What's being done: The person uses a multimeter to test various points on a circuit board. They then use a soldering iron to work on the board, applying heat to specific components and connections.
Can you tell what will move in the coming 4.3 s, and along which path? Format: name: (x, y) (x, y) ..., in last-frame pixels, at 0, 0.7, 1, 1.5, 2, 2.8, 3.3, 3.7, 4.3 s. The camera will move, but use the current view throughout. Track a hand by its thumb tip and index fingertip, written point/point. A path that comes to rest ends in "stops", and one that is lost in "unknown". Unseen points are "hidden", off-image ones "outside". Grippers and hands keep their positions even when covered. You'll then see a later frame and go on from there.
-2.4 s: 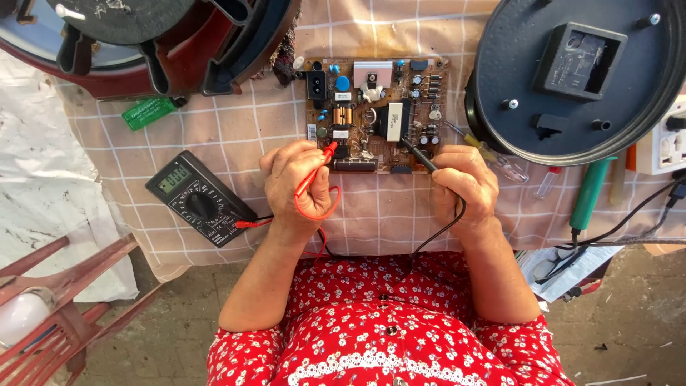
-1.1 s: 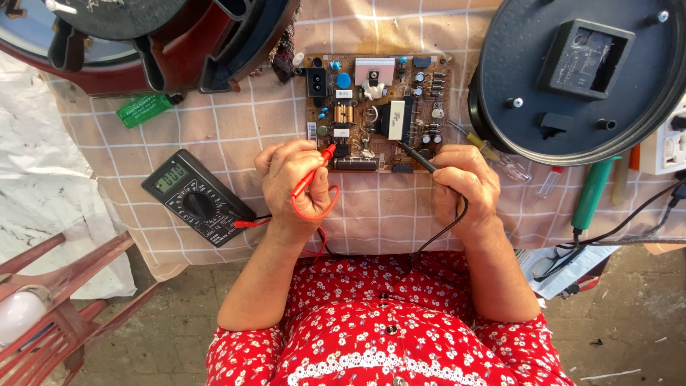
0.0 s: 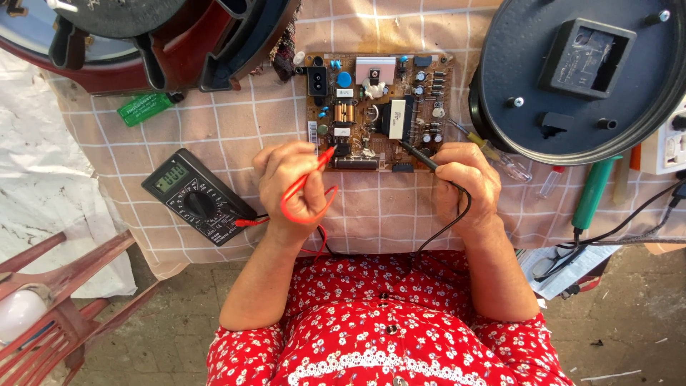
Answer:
black multimeter probe: (422, 159) (428, 162) (438, 170) stops
right hand: (443, 184)/(437, 172) (450, 191)/(448, 178) (463, 194)/(461, 183) (454, 192)/(456, 181) stops

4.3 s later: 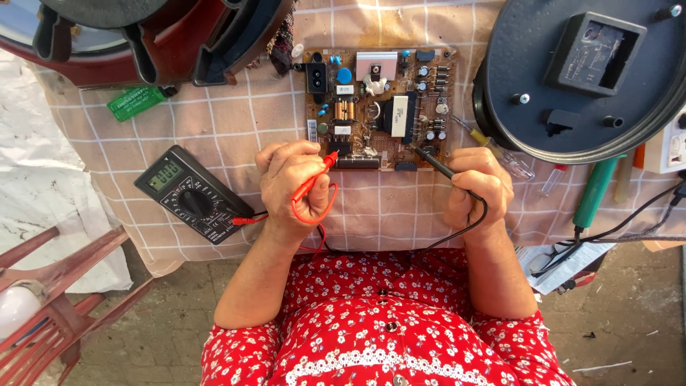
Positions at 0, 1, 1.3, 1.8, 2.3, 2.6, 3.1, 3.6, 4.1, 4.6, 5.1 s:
red multimeter probe: (324, 168) (335, 171) (338, 170) (341, 168) (340, 166) (344, 165) (355, 161) (350, 164) (342, 172) (343, 172) (331, 176)
black multimeter probe: (436, 165) (410, 175) (404, 171) (402, 172) (404, 170) (431, 167) (454, 174) (442, 173) (449, 184) (444, 178) (429, 177)
left hand: (328, 179)/(324, 169) (339, 182)/(340, 170) (344, 181)/(344, 169) (345, 180)/(348, 167) (345, 180)/(346, 165) (350, 181)/(351, 166) (366, 166)/(361, 159) (363, 166)/(356, 160) (344, 176)/(347, 167) (345, 179)/(346, 169) (340, 179)/(339, 172)
right hand: (457, 192)/(456, 180) (431, 197)/(424, 191) (426, 194)/(416, 187) (426, 194)/(416, 188) (426, 191)/(419, 188) (456, 195)/(453, 184) (487, 202)/(478, 186) (467, 191)/(458, 181) (474, 198)/(462, 185) (468, 191)/(457, 180) (458, 189)/(451, 180)

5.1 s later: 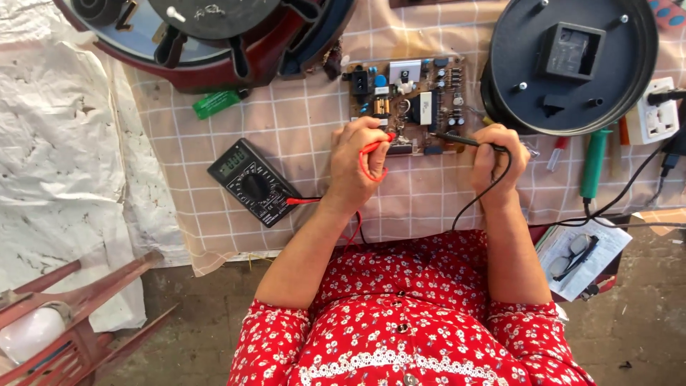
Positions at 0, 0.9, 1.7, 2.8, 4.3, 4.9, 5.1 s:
red multimeter probe: (379, 143) (383, 143) (382, 136) (385, 138) (392, 133) stops
black multimeter probe: (460, 139) (454, 135) (454, 125) (456, 127) (482, 135) (474, 129) (472, 130)
right hand: (485, 142)/(477, 142) (478, 140)/(473, 137) (474, 130)/(471, 131) (485, 134)/(473, 130) (495, 148)/(489, 147) (487, 140)/(480, 150) (484, 147)/(476, 151)

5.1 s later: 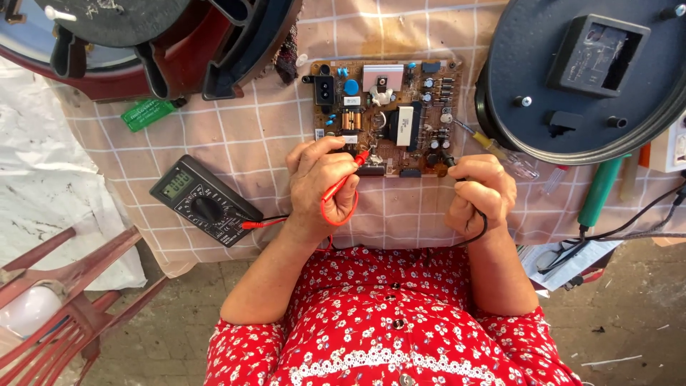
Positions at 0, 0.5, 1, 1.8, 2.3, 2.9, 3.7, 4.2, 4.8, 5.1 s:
red multimeter probe: (353, 167) (354, 169) (353, 171) (329, 167) (331, 166) (319, 167) (317, 163) (318, 163) (325, 158) (326, 155)
black multimeter probe: (452, 165) (455, 164) (459, 167) (436, 159) (433, 166) (443, 158) (445, 154) (444, 155) (443, 150) (440, 147)
left hand: (357, 181)/(357, 168) (358, 182)/(358, 169) (356, 181)/(356, 168) (331, 176)/(329, 171) (338, 177)/(333, 170) (321, 177)/(320, 170) (321, 171)/(318, 164) (325, 172)/(320, 163) (329, 168)/(325, 158) (331, 167)/(327, 158)
right hand: (463, 191)/(455, 190) (469, 197)/(462, 188) (483, 194)/(475, 190) (455, 204)/(441, 183) (450, 200)/(437, 186) (466, 193)/(455, 173) (468, 185)/(462, 166) (464, 190)/(454, 172) (466, 175)/(454, 163) (465, 177)/(450, 161)

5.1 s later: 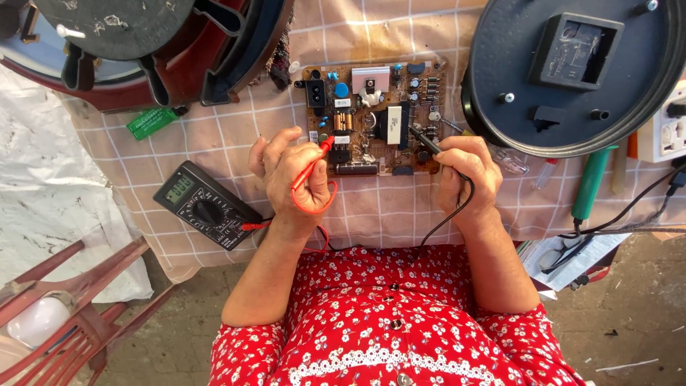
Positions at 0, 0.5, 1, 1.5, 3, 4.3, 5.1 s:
red multimeter probe: (318, 154) (316, 153) (314, 152) (324, 157) (89, 279) (217, 156) hidden
black multimeter probe: (428, 143) (430, 143) (429, 142) (429, 148) (290, 192) (238, 214) (240, 207)
black digital multimeter: (207, 206) (207, 206) (207, 206) (207, 206) (207, 206) (190, 181) (198, 172)
left hand: (323, 165)/(320, 157) (313, 163)/(318, 154) (305, 162)/(313, 154) (327, 171)/(327, 162) (74, 305)/(86, 294) (178, 197)/(166, 199) (186, 194)/(175, 191)
right hand: (452, 170)/(438, 156) (451, 170)/(440, 156) (453, 171)/(440, 155) (457, 182)/(446, 164) (286, 257)/(280, 247) (229, 194)/(207, 185) (234, 180)/(161, 162)

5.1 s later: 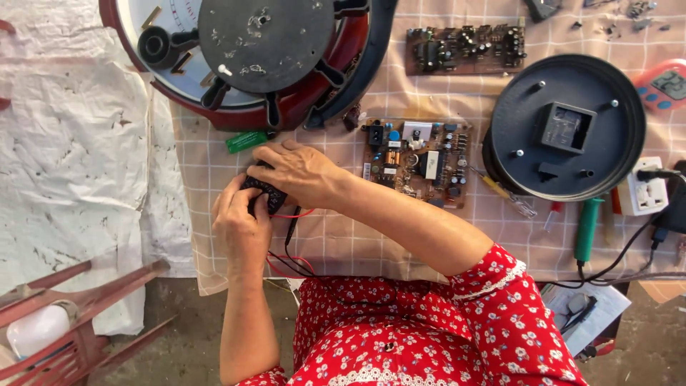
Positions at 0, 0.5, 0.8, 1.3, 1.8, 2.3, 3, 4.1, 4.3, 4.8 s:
large round dark blue plastic clock back: (567, 128) (567, 128) (567, 128) (567, 128) (567, 128) (567, 128) (569, 96) (528, 51) stops
green-handled soldering iron: (588, 217) (588, 217) (588, 217) (588, 217) (588, 217) (588, 217) (588, 217) (594, 200) (590, 219) (458, 229)
left hand: (265, 196)/(257, 193) (268, 193)/(260, 193) (276, 198)/(253, 186) (399, 195)/(385, 161) (373, 195)/(360, 168) (524, 147)/(510, 107) (498, 116)/(500, 87) (470, 109)/(447, 74) (481, 196)/(484, 186) (442, 212)/(453, 212)
right hand: (296, 196)/(251, 169) (293, 199)/(254, 168) (354, 203)/(333, 182) (463, 218)/(475, 196) (461, 226)/(460, 197) (533, 224)/(545, 218) (527, 226)/(532, 214) (586, 236)/(614, 208) (604, 258)/(610, 230) (483, 284)/(475, 267)

